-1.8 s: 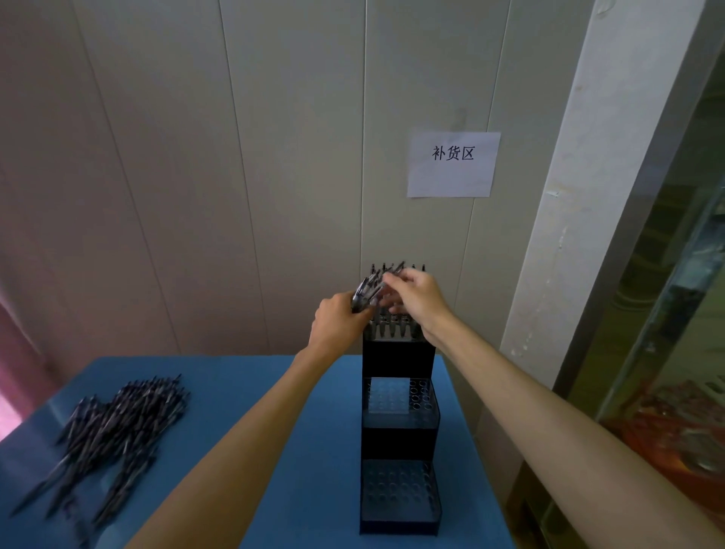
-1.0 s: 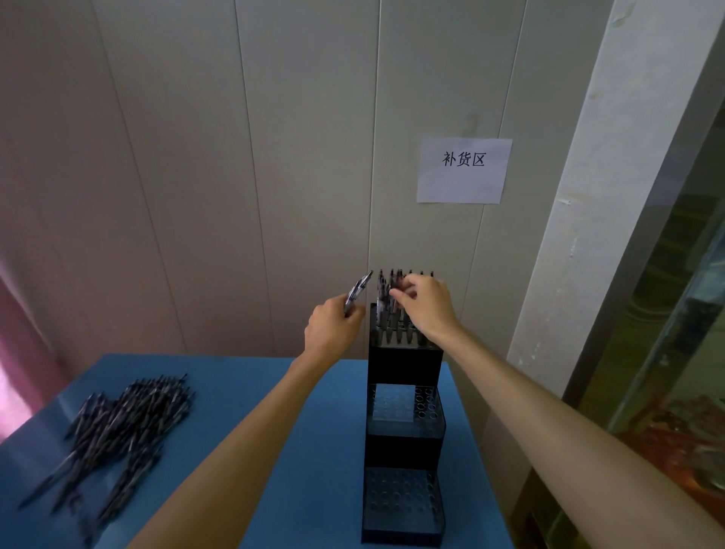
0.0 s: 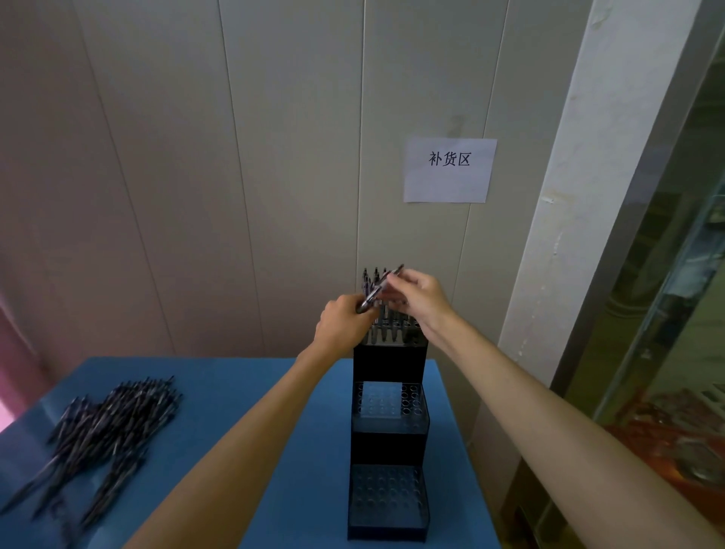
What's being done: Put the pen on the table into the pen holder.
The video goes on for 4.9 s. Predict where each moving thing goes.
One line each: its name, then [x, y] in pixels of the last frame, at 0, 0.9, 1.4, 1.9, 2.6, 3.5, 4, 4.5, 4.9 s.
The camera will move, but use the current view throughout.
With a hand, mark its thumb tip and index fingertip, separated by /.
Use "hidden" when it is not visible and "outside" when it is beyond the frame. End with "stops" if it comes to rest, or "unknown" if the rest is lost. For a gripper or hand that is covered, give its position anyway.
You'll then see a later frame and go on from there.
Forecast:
black gel pen: [382, 285] [383, 304] hidden hidden hidden hidden hidden hidden hidden
black gel pen: hidden [354, 289] [370, 294] [402, 280] [400, 300] hidden hidden hidden hidden
left hand: [374, 309]/[370, 320] [360, 301]/[350, 311] [376, 303]/[368, 319] [372, 316]/[363, 317] [366, 314]/[364, 314] [343, 331]/[339, 324] [184, 399]/[183, 381] outside/[2, 472] [26, 519]/[19, 521]
right hand: [390, 278]/[383, 283] [385, 300]/[389, 298] [370, 299]/[370, 295] [414, 265]/[416, 264] [396, 288]/[403, 282] [371, 332]/[371, 331] [237, 390]/[241, 377] [92, 456]/[111, 436] [106, 474]/[124, 458]

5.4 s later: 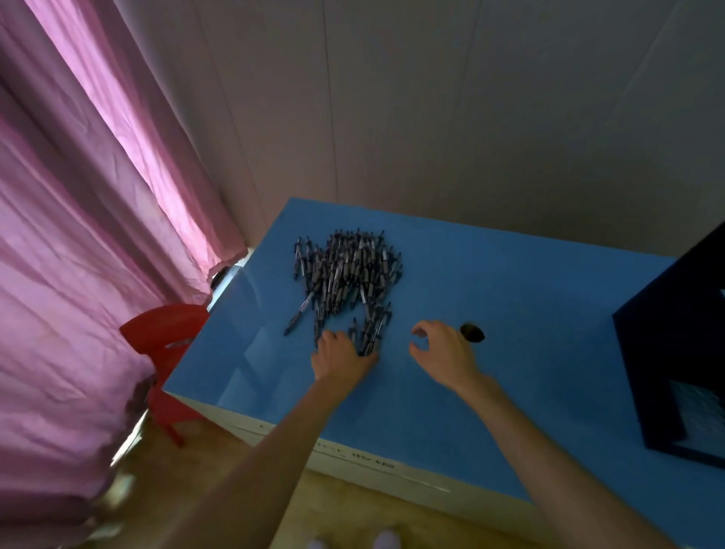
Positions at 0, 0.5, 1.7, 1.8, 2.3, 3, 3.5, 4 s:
bunch of black pens: [369, 332] [375, 321] [367, 323] [369, 320] [373, 338] [383, 297] [390, 297] [389, 297]
left hand: [378, 350]/[340, 336] [381, 334]/[362, 334] [353, 340]/[349, 336] [354, 339]/[351, 340] [366, 350]/[349, 355] [386, 299]/[377, 317] [394, 300]/[381, 319] [395, 306]/[379, 318]
right hand: [410, 340]/[414, 330] [421, 341]/[426, 331] [425, 343]/[426, 337] [425, 344]/[426, 338] [420, 344]/[422, 339] [431, 327]/[431, 321] [440, 338]/[440, 331] [442, 329]/[440, 323]

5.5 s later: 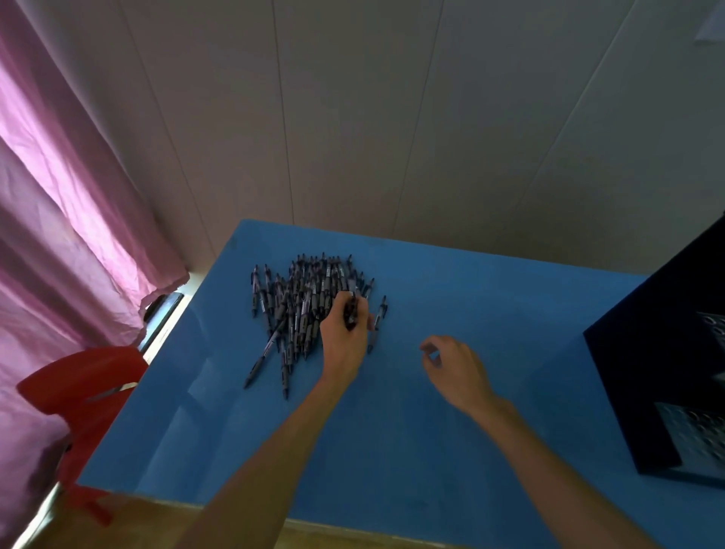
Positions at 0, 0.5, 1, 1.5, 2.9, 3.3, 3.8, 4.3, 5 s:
bunch of black pens: [351, 311] [352, 333] [374, 305] [474, 261] outside outside outside outside outside
left hand: [364, 302]/[363, 315] [370, 325]/[351, 345] [382, 313]/[374, 330] [464, 291]/[450, 302] outside outside outside outside outside
right hand: [426, 354]/[422, 348] [418, 353]/[413, 346] [423, 337]/[418, 330] [519, 314]/[512, 308] outside outside outside outside outside

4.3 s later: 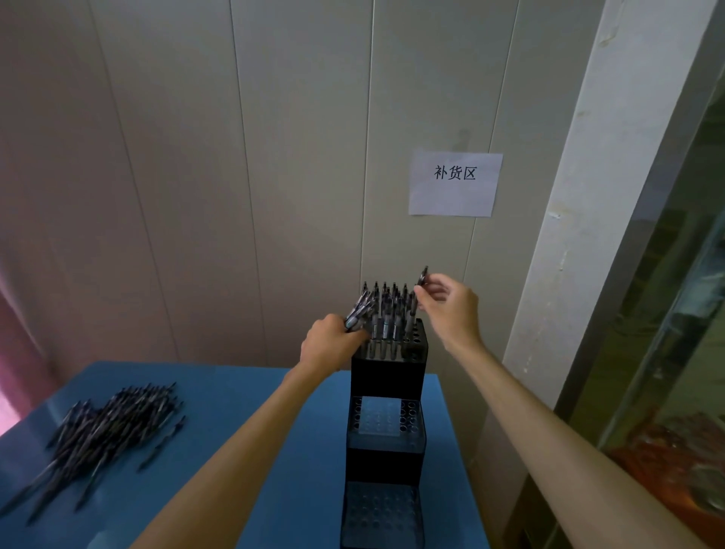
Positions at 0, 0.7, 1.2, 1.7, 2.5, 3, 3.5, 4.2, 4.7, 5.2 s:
bunch of black pens: [358, 312] [361, 313] [368, 316] [379, 316] [361, 316] [360, 318] [363, 324] [350, 352] [327, 362] [332, 356]
black gel pen: [416, 295] [405, 316] hidden hidden hidden hidden hidden hidden hidden hidden
black gel pen: hidden hidden hidden hidden [432, 300] [415, 318] stops
black gel pen: hidden hidden hidden hidden hidden hidden hidden hidden [369, 360] [360, 384]
left hand: [362, 334]/[347, 342] [364, 335]/[351, 346] [370, 338]/[358, 348] [377, 333]/[365, 343] [358, 337]/[346, 345] [358, 338]/[345, 346] [361, 345]/[349, 353] [358, 363]/[334, 380] [326, 386]/[308, 388] [329, 379]/[314, 381]
right hand: [418, 292]/[419, 283] [404, 319]/[405, 315] [396, 326]/[394, 329] [377, 316]/[380, 325] [435, 284]/[435, 285] [416, 309]/[418, 309] [417, 333]/[419, 337] [355, 355]/[355, 361] [384, 348]/[385, 348] [367, 365]/[370, 377]

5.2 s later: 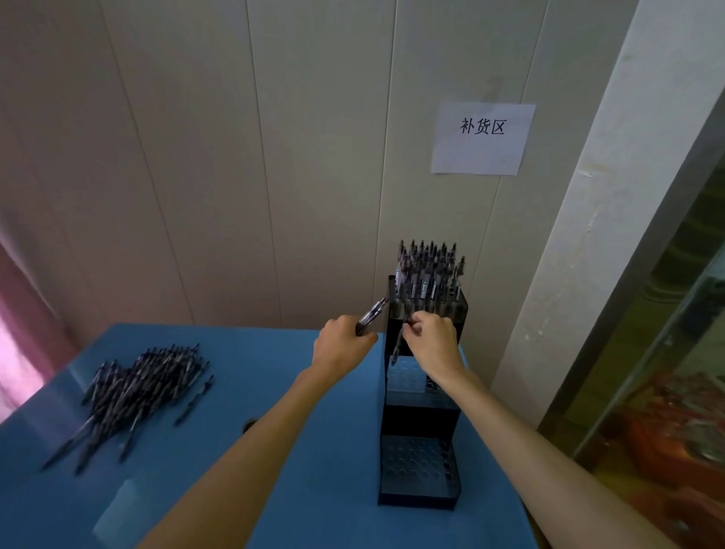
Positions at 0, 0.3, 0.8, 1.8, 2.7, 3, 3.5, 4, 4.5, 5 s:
bunch of black pens: [370, 316] [369, 317] [372, 320] [391, 326] hidden hidden hidden hidden hidden hidden
black gel pen: hidden hidden hidden [404, 317] [410, 341] [405, 355] stops
black gel pen: hidden hidden hidden hidden [380, 322] [383, 322] [394, 324] [407, 325] [426, 331] [418, 342]
left hand: [368, 338]/[354, 340] [367, 337]/[354, 341] [369, 342]/[356, 345] [397, 339]/[379, 350] [377, 335]/[363, 340] [379, 336]/[364, 340] [391, 338]/[377, 345] [406, 333]/[394, 351] [388, 347]/[380, 340] [381, 342]/[378, 340]
right hand: [405, 325]/[409, 336] [398, 321]/[402, 337] [395, 338]/[405, 357] [412, 316]/[406, 317] [410, 324]/[414, 326] [405, 337]/[408, 342] [410, 336]/[407, 332] [408, 327]/[408, 321] [434, 311]/[434, 304] [419, 325]/[424, 317]

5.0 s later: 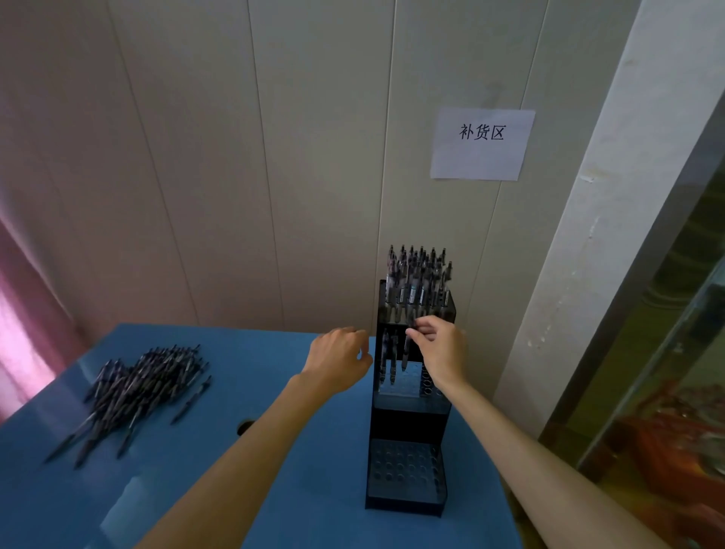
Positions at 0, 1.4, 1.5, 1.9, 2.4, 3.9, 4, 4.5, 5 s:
left hand: [368, 346]/[366, 343] [367, 359]/[364, 346] [355, 367]/[353, 351] [248, 405]/[245, 385] [51, 452]/[60, 424] [108, 389]/[89, 395] [110, 386]/[91, 393] [113, 391]/[88, 384] [116, 395]/[88, 401]
right hand: [407, 330]/[413, 322] [390, 369]/[388, 366] [373, 372]/[373, 365] [275, 407]/[275, 391] [129, 438]/[138, 421] [131, 392]/[140, 386] [136, 395]/[145, 388] [147, 398]/[156, 392] [151, 399]/[159, 393]

